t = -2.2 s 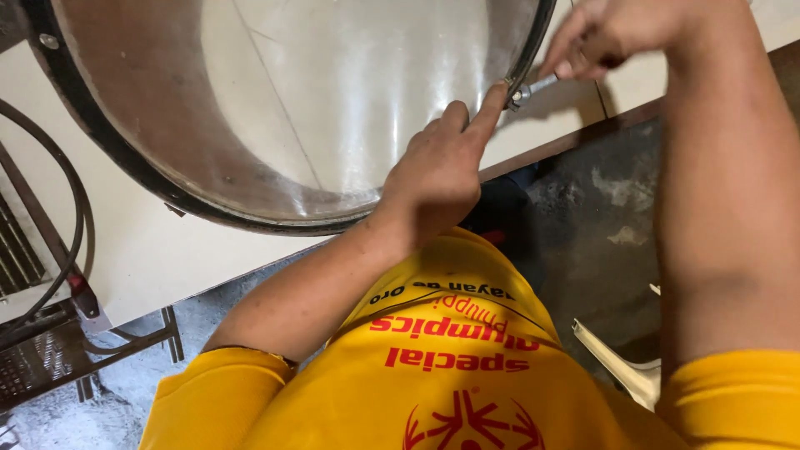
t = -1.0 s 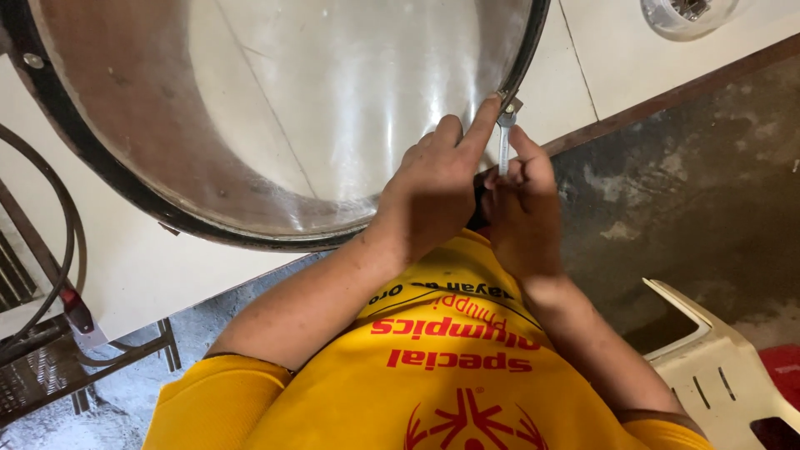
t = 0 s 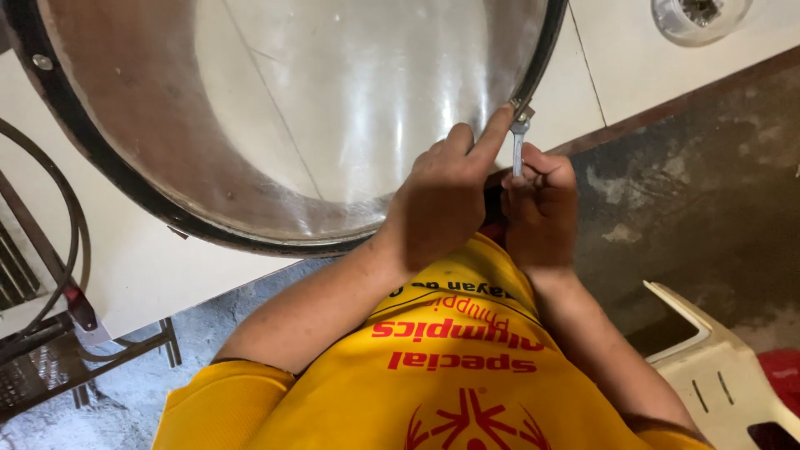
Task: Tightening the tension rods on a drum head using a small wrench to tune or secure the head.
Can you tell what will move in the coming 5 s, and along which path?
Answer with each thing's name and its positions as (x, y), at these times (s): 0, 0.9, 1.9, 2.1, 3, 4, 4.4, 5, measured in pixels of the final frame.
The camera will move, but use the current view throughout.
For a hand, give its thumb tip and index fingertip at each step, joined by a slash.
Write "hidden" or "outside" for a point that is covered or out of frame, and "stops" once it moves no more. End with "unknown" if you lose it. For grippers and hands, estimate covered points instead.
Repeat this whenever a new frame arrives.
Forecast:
small silver open-end wrench: (518, 154) (529, 153) (549, 135) (549, 132) (532, 99) (537, 139) (533, 137) (524, 152)
right hand: (517, 178)/(523, 166) (536, 175)/(537, 157) (554, 147)/(549, 136) (557, 140)/(546, 131) (542, 69)/(575, 76) (555, 183)/(542, 145) (542, 186)/(534, 150) (531, 187)/(533, 152)

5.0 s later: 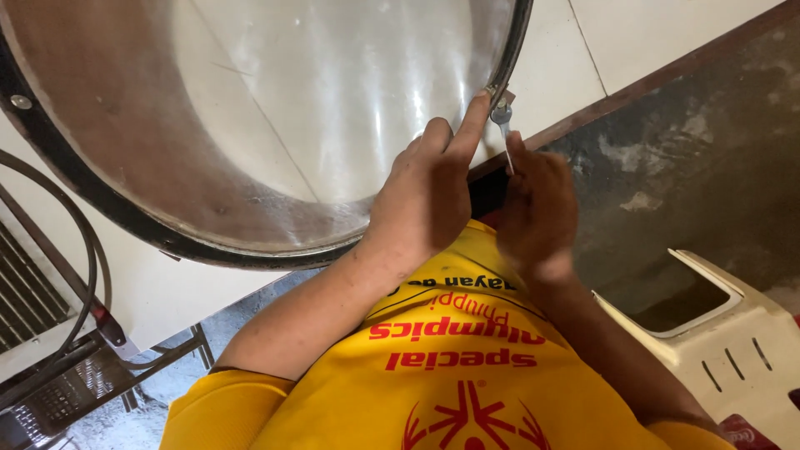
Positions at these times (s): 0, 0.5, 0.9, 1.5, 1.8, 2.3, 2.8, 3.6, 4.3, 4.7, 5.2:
small silver open-end wrench: (508, 144) (509, 132) (535, 149) (514, 145) (502, 146) (511, 142) (521, 126) (548, 58) (537, 115) (536, 116) (527, 69)
left hand: (439, 166)/(478, 93) (443, 169)/(474, 98) (466, 182)/(480, 97) (431, 191)/(462, 119) (419, 197)/(448, 142) (425, 187)/(449, 151) (411, 184)/(444, 155) (464, 166)/(449, 154) (455, 166)/(451, 147) (447, 176)/(447, 146) (456, 165)/(449, 145)
right hand: (518, 180)/(516, 144) (514, 153)/(509, 137) (545, 175)/(546, 160) (529, 157)/(529, 137) (516, 168)/(513, 144) (523, 161)/(519, 134) (534, 134)/(530, 119) (563, 43)/(549, 37) (579, 129)/(555, 112) (574, 124)/(547, 113) (565, 45)/(540, 50)

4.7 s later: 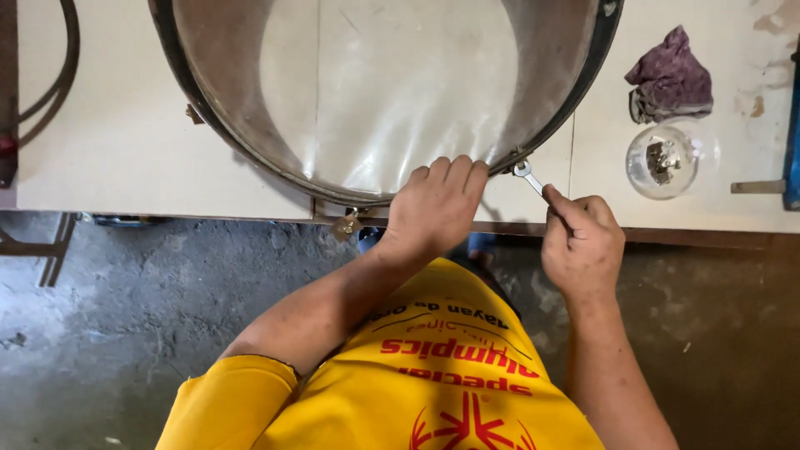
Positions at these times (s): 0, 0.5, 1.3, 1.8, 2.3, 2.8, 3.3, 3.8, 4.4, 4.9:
small silver open-end wrench: (538, 186) (540, 159) (538, 188) (522, 187) (522, 183) (544, 156) (572, 137) (543, 184) (523, 192) (527, 194)
right hand: (559, 206)/(546, 187) (572, 157)/(555, 151) (561, 214)/(549, 191) (520, 232)/(531, 196) (528, 224)/(529, 191) (582, 151)/(553, 153) (614, 128)/(586, 134) (571, 203)/(557, 186) (526, 233)/(532, 193) (526, 232)/(534, 195)

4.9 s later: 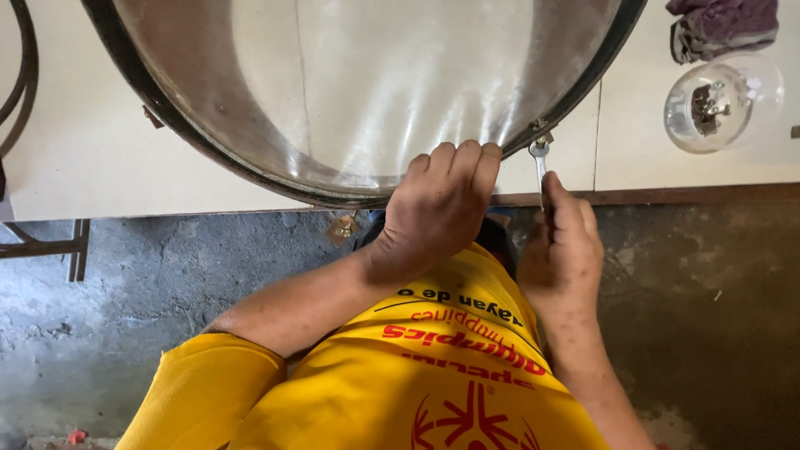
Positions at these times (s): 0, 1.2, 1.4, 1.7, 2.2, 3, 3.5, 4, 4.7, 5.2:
small silver open-end wrench: (542, 174) (551, 172) (551, 171) (556, 168) (563, 153) (560, 121) (571, 167) (557, 172) (532, 173) (524, 182)
right hand: (543, 218)/(551, 176) (569, 201)/(560, 169) (567, 202)/(558, 170) (577, 197)/(565, 164) (600, 177)/(573, 149) (598, 107)/(573, 108) (605, 191)/(592, 167) (579, 198)/(569, 179) (522, 225)/(538, 182) (511, 220)/(535, 174)

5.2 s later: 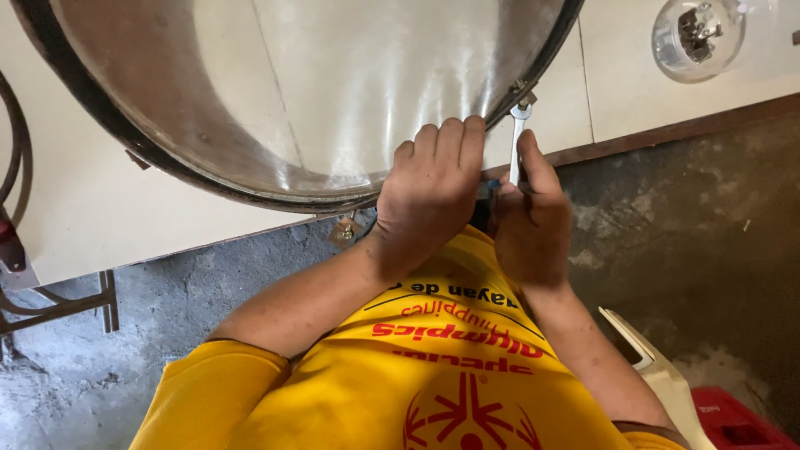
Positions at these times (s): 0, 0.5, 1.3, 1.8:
small silver open-end wrench: (516, 146) (515, 141) (520, 144) (542, 131)
right hand: (511, 187)/(527, 136) (503, 174)/(525, 135) (520, 180)/(530, 137) (548, 158)/(546, 123)

